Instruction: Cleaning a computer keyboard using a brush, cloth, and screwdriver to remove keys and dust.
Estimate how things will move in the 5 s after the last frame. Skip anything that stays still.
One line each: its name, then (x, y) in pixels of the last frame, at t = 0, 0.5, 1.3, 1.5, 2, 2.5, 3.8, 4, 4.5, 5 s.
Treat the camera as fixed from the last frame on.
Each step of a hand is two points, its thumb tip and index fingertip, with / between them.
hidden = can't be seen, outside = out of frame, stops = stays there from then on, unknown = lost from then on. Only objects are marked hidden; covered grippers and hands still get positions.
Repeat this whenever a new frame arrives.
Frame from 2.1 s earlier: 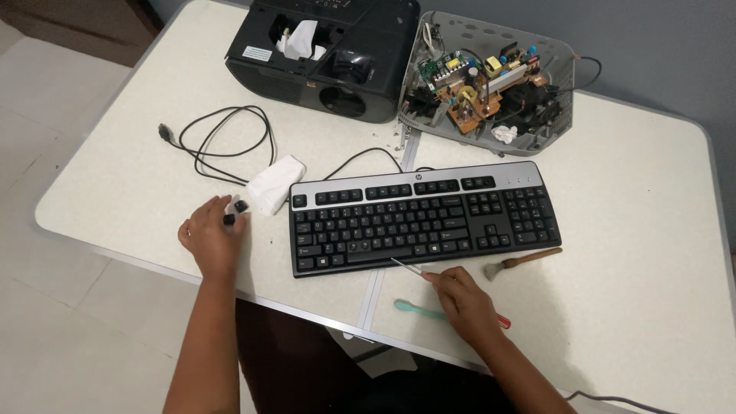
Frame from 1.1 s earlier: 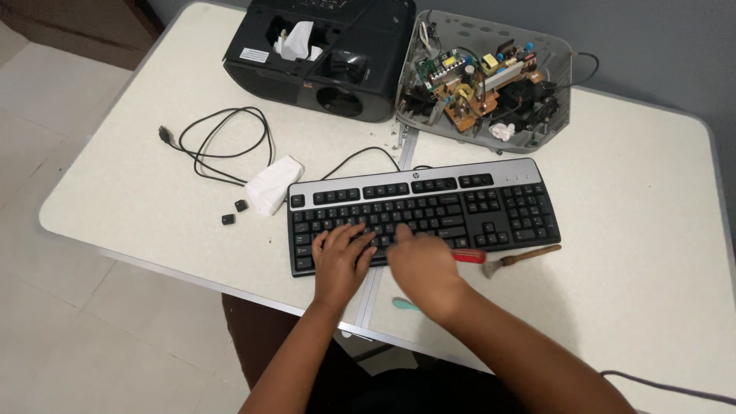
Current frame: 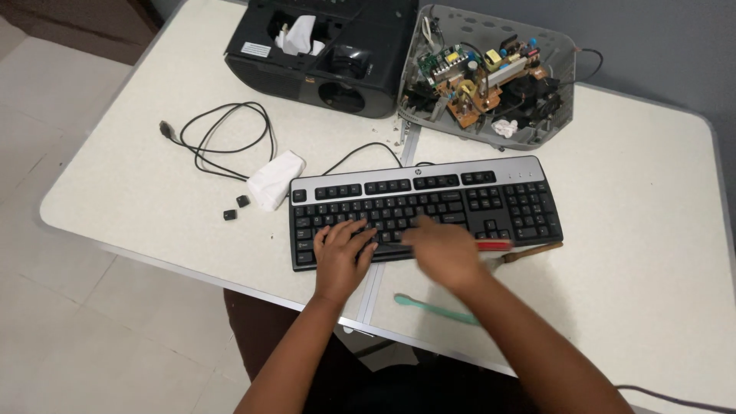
red-handled screwdriver: (446, 245) (443, 261) (446, 265) (447, 250) (445, 267) (427, 282) (426, 278) (424, 277) (425, 278) (454, 271)
left hand: (374, 243)/(375, 232) (374, 242)/(375, 230) (375, 243)/(374, 231) (375, 244)/(375, 231) (375, 243)/(374, 231) (376, 243)/(375, 230) (252, 223)/(244, 198) (257, 227)/(253, 201) (339, 246)/(343, 235) (378, 247)/(374, 239)
right hand: (420, 235)/(411, 240) (424, 257)/(412, 253) (423, 255)/(414, 255) (419, 245)/(408, 241) (417, 259)/(408, 253) (409, 269)/(400, 263) (410, 271)/(399, 265) (409, 270)/(397, 265) (409, 271)/(398, 265) (429, 260)/(418, 254)

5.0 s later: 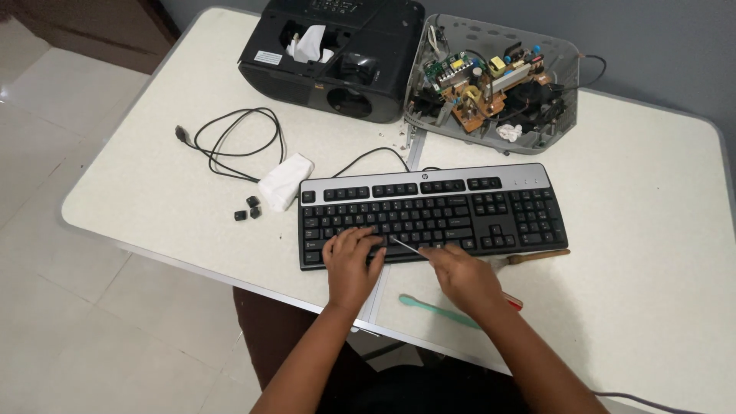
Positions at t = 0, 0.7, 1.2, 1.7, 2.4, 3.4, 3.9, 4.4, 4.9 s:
red-handled screwdriver: (458, 273) (466, 272) (464, 266) (432, 249) (460, 257) (464, 258) (442, 278) (459, 286) (477, 289)
left hand: (383, 249)/(379, 241) (391, 254)/(384, 245) (388, 247)/(387, 237) (387, 248)/(389, 235) (387, 247)/(390, 234) (387, 245)/(391, 233) (387, 246)/(392, 232) (391, 251)/(386, 243) (250, 225)/(239, 215)
right hand: (434, 262)/(422, 256) (439, 260)/(430, 252) (436, 258)/(427, 254) (414, 245)/(414, 254) (433, 249)/(423, 243) (435, 248)/(425, 244) (423, 272)/(422, 268) (445, 291)/(436, 283) (462, 294)/(452, 282)

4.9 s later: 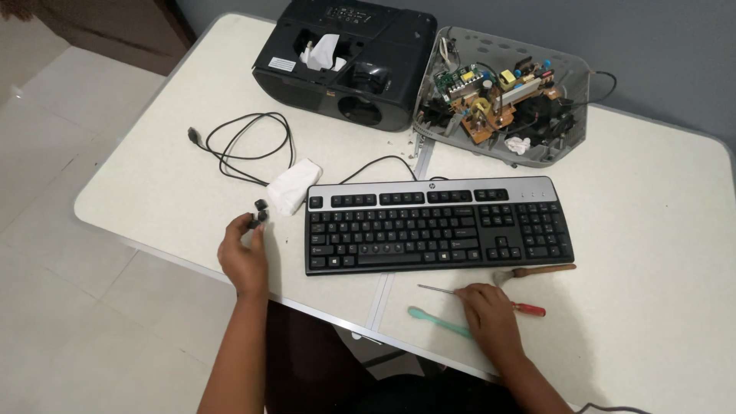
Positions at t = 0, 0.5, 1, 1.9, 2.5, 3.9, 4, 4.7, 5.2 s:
wooden-handled brush: (535, 271) (535, 271) (531, 272) (455, 254) (413, 238) (397, 295) stops
mint green toothbrush: (453, 325) (453, 325) (453, 325) (453, 325) (453, 325) (453, 325) (454, 328) (414, 255) (435, 253)
left hand: (258, 228)/(248, 217) (271, 223)/(263, 219) (299, 237)/(301, 229) (308, 236)/(306, 225) stops
right hand: (466, 304)/(457, 292) (531, 288)/(523, 275) (547, 281)/(552, 266) (471, 275)/(476, 263) (416, 242)/(413, 232) (447, 336)/(449, 309) (464, 341)/(463, 326) (428, 257)/(423, 256) (450, 258)/(448, 260)

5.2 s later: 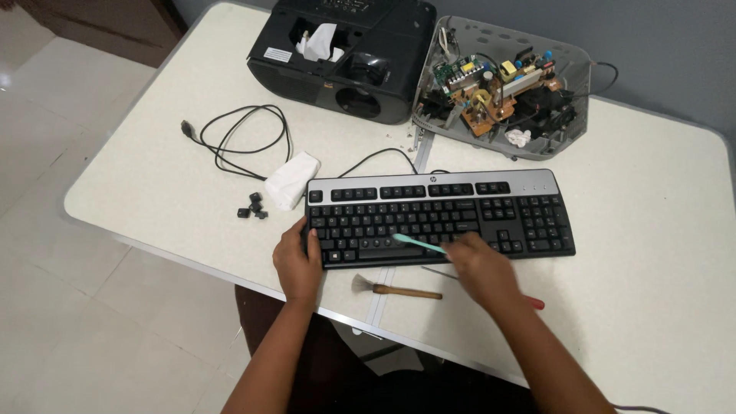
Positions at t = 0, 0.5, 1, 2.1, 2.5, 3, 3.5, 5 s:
mint green toothbrush: (438, 248) (442, 251) (404, 257) (426, 243) (420, 239) (402, 246) (406, 248) (423, 248)
left hand: (312, 232)/(304, 220) (312, 231)/(305, 220) (312, 231)/(305, 220) (313, 231)/(306, 219) (322, 231)/(306, 217) (361, 256)/(316, 219) (362, 255)/(319, 219) (362, 255)/(322, 219)
right hand: (451, 253)/(449, 255) (455, 255)/(453, 259) (411, 263)/(408, 264) (436, 242)/(430, 240) (430, 242)/(426, 244) (411, 248)/(407, 251) (416, 251)/(412, 254) (434, 248)/(428, 252)

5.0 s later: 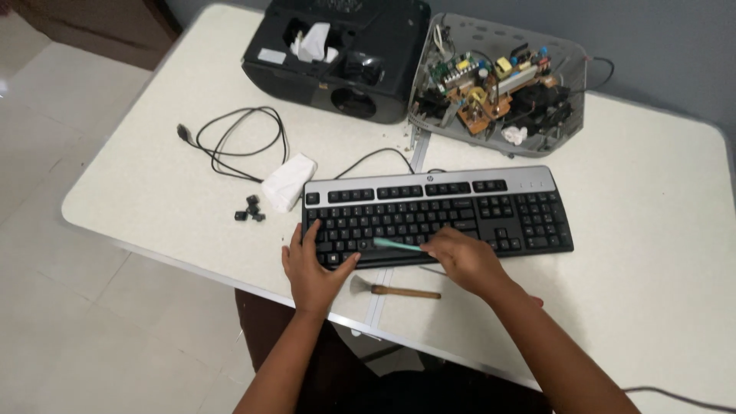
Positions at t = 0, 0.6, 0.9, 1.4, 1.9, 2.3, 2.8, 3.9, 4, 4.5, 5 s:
mint green toothbrush: (420, 248) (414, 243) (408, 245) (438, 243) (425, 243) (421, 257) (428, 255) (464, 316) (457, 315) stops
left hand: (360, 256)/(318, 221) (356, 251)/(319, 222) (353, 249)/(320, 223) (353, 249)/(319, 224) (354, 250)/(320, 225) (354, 252)/(320, 224) (359, 256)/(320, 224) (383, 284)/(385, 259) (383, 283)/(384, 260) (371, 279)/(372, 255) (388, 289)/(383, 260)
right hand: (431, 248)/(425, 252) (425, 246)/(417, 245) (418, 248)/(413, 252) (448, 247)/(442, 248) (435, 244)/(430, 248) (436, 260)/(426, 257) (444, 258)/(434, 253) (470, 327)/(465, 309) (459, 317)/(453, 301) (408, 308)/(406, 291) (415, 287)/(414, 287)

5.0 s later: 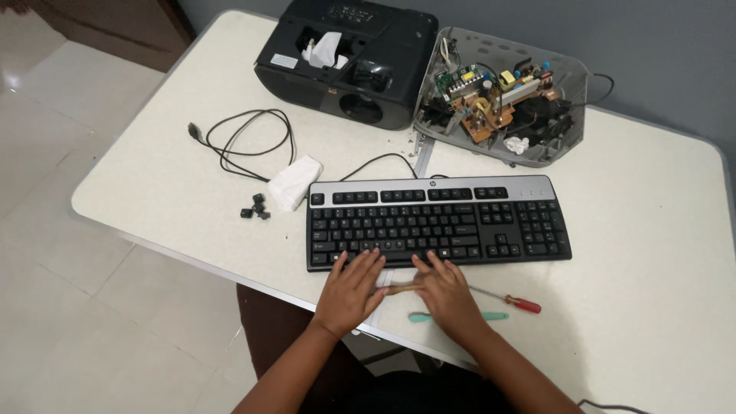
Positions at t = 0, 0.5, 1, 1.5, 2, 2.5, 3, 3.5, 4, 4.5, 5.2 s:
wooden-handled brush: (401, 287) (437, 248) (394, 237) (395, 236) (419, 235) (411, 242) (422, 235) (394, 245) (398, 230) (378, 237) (402, 220)
right hand: (417, 289)/(416, 288) (460, 266)/(465, 254) (399, 234)/(400, 229) (415, 224)/(410, 227) (431, 227)/(430, 230) (419, 241)/(421, 241) (434, 229)/(430, 233) (409, 237)/(405, 242) (411, 212)/(409, 224) (376, 227)/(381, 233) (409, 205)/(410, 218)

